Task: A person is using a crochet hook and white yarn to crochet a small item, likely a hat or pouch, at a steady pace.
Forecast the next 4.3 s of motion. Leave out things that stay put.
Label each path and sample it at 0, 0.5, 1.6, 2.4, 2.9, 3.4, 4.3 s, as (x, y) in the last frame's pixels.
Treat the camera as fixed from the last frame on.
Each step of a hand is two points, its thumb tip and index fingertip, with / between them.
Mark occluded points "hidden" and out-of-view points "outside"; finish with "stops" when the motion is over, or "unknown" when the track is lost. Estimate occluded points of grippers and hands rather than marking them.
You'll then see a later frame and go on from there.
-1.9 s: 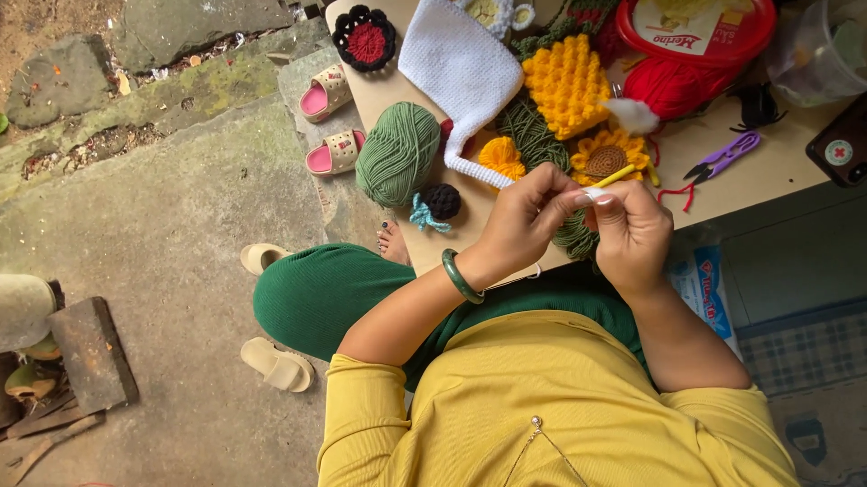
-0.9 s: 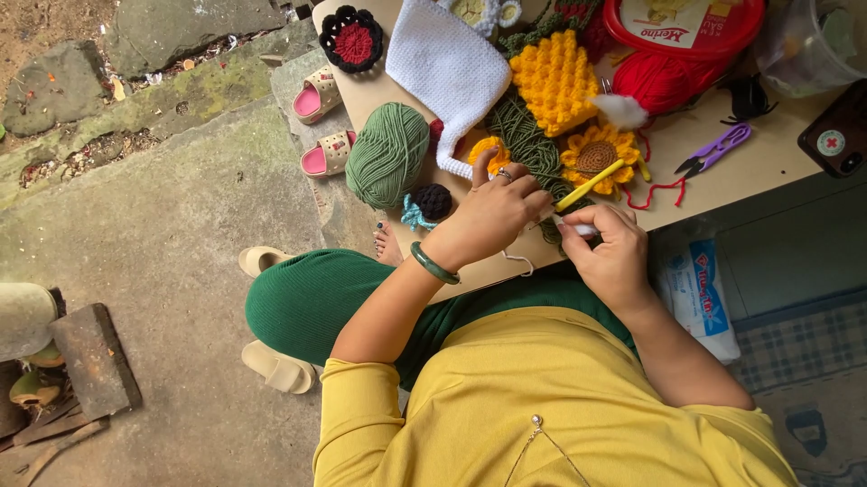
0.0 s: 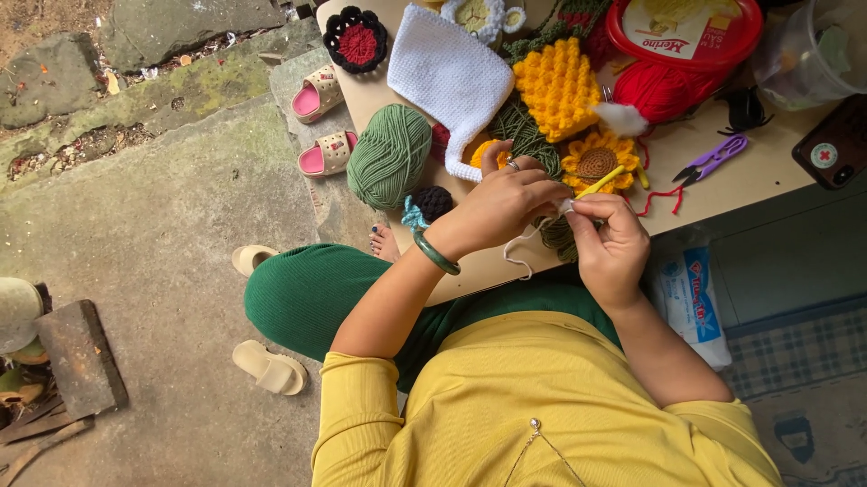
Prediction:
left hand: (561, 217)/(560, 198) (557, 222)/(555, 201) (552, 235)/(549, 219) (535, 235)/(534, 235) (529, 232)/(530, 222) (525, 233)/(524, 220) (525, 235)/(521, 217)
right hand: (572, 207)/(574, 206) (561, 212)/(567, 204) (554, 228)/(558, 222) (548, 226)/(552, 222) stops

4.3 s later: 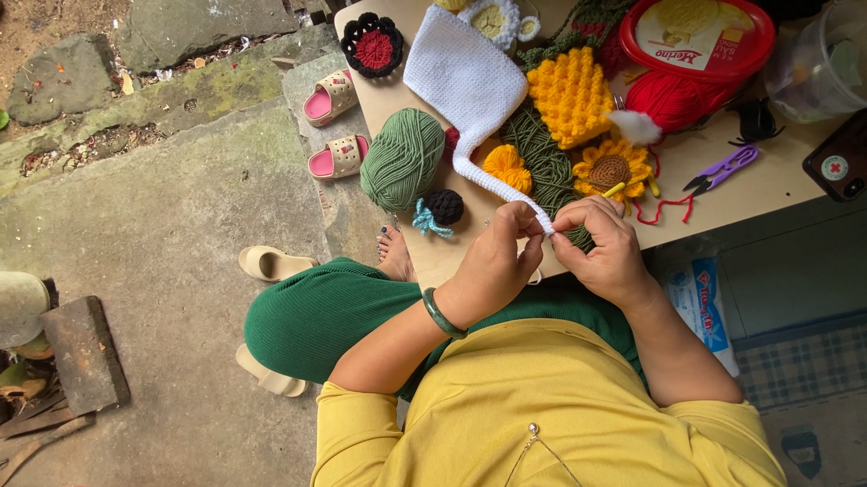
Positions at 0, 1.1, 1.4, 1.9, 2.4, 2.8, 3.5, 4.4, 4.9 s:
yellow crochet hook: (611, 191) (621, 184) (589, 206) (600, 199) (614, 190) (613, 188) (618, 189) (600, 202) (600, 202)
wad of white stuffing: (635, 126) (635, 126) (635, 126) (635, 126) (635, 126) (635, 126) (635, 126) (624, 132) (597, 201)
left hand: (533, 237)/(530, 218) (531, 224)/(552, 196) (554, 207)/(558, 194) (565, 213)/(567, 195) (563, 204)/(567, 188) (565, 205)/(566, 187) (569, 217)/(574, 202) (564, 231)/(556, 188) (569, 188)/(572, 187)
right hand: (552, 231)/(555, 227) (571, 221)/(575, 212) (581, 216)/(582, 197) (584, 205)/(591, 207) (585, 223)/(591, 211) (573, 231)/(581, 204) (560, 213)/(577, 214) (637, 131)/(634, 137) (578, 203)/(602, 155)

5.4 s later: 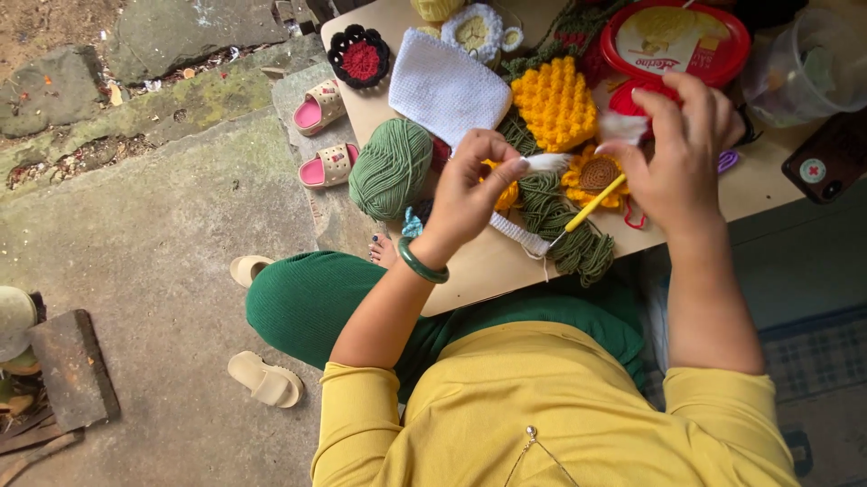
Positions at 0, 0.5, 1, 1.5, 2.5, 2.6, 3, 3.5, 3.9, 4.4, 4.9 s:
small tuft of white stuffing: (546, 162) (572, 188) (564, 194) (616, 201) (564, 235) (561, 234) (558, 232) (554, 230) (559, 230) hidden hidden
left hand: (522, 160)/(515, 164) (561, 191)/(563, 169) (561, 197)/(557, 173) (559, 237)/(569, 196) (552, 242)/(540, 227) (552, 245)/(543, 228) (552, 259)/(549, 228) (554, 240)/(552, 219) (555, 238)/(551, 222) (554, 244)/(545, 225) (533, 226)/(544, 218)
right hand: (595, 147)/(634, 105) (564, 191)/(571, 169) (569, 205)/(578, 178) (609, 195)/(614, 195) (565, 236)/(578, 212) (563, 234)/(577, 211) (553, 243)/(557, 236) (572, 228)/(572, 211) (566, 228)/(572, 225) (552, 233)/(559, 228) (629, 147)/(647, 119)

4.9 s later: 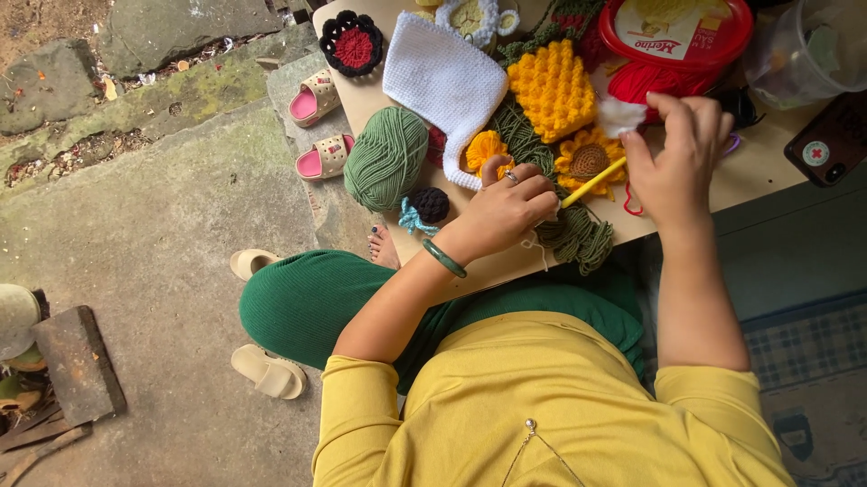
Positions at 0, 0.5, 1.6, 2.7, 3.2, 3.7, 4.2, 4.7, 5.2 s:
wad of white stuffing: (619, 116) (598, 143) (651, 110) (619, 119) stops
small tuft of white stuffing: hidden hidden (514, 136) (566, 171) (570, 184) (604, 211) (566, 210) stops
left hand: (532, 218)/(543, 210) (575, 192)/(561, 142) (515, 151)/(502, 151) (563, 179)/(563, 160) (576, 184)/(564, 165) (544, 211)/(552, 201) (553, 212)/(557, 199) (557, 218)/(554, 204) (559, 217)/(558, 209)
right hand: (629, 136)/(647, 108) (605, 148)/(618, 151) (643, 123)/(660, 122) (570, 169)/(575, 164) (571, 181)/(580, 164) (608, 211)/(604, 205) (574, 210)/(577, 205) (577, 212)/(586, 203) (577, 208)/(575, 206)

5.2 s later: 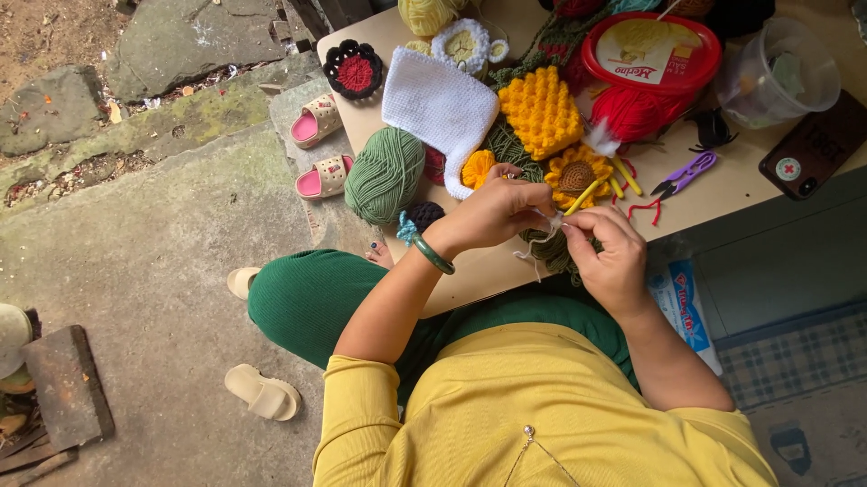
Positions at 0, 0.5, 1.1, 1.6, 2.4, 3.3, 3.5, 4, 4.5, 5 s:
yellow crochet hook: (583, 198) (583, 198) (583, 198) hidden hidden (601, 238) (606, 232) (613, 240) (623, 238) (632, 236)
left hand: (550, 230)/(550, 222) (553, 240)/(551, 222) (546, 252)/(547, 230) (550, 248)/(550, 226) (568, 228)/(569, 225) (557, 221)/(562, 206) (561, 220)/(567, 202) (565, 221)/(569, 207) (576, 235)/(579, 226) (580, 213)/(601, 201)
right hand: (567, 221)/(566, 219) (563, 227)/(557, 224) (552, 243)/(552, 238) (553, 243)/(553, 237) (570, 224)/(587, 223) (579, 237)/(590, 213) (582, 232)/(596, 207) (572, 233)/(583, 208) (580, 229)/(585, 224) (587, 222)/(609, 204)

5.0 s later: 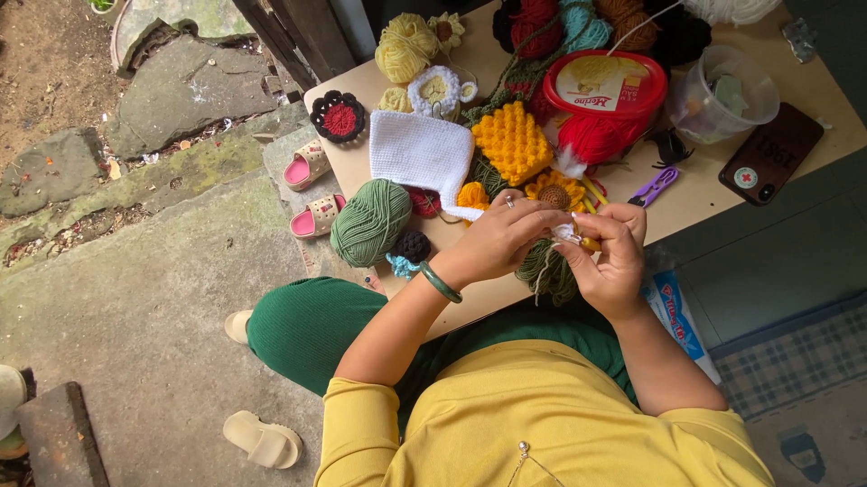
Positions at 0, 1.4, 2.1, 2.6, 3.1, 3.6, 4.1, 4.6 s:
white crocheted pouch with strap: (423, 157) (423, 159) (420, 151) (417, 151) (458, 121) (497, 245) (484, 263) (482, 271)
yellow crochet hook: (589, 243) (597, 248) (587, 237) (636, 194) (694, 143) (763, 82) (590, 142) (582, 163)
left hand: (553, 229)/(569, 217) (536, 242)/(536, 233) (498, 248)/(505, 238) (467, 217)/(466, 201) (404, 152)/(402, 131) (425, 207)/(427, 200) (458, 251)/(452, 226) (537, 194)/(546, 173)
right hand: (560, 238)/(578, 219) (562, 241)/(568, 233) (550, 227)/(554, 217) (557, 169)/(563, 153) (687, 18)/outside (714, 31)/(671, 42) (554, 160)/(548, 143) (560, 183)/(539, 129)

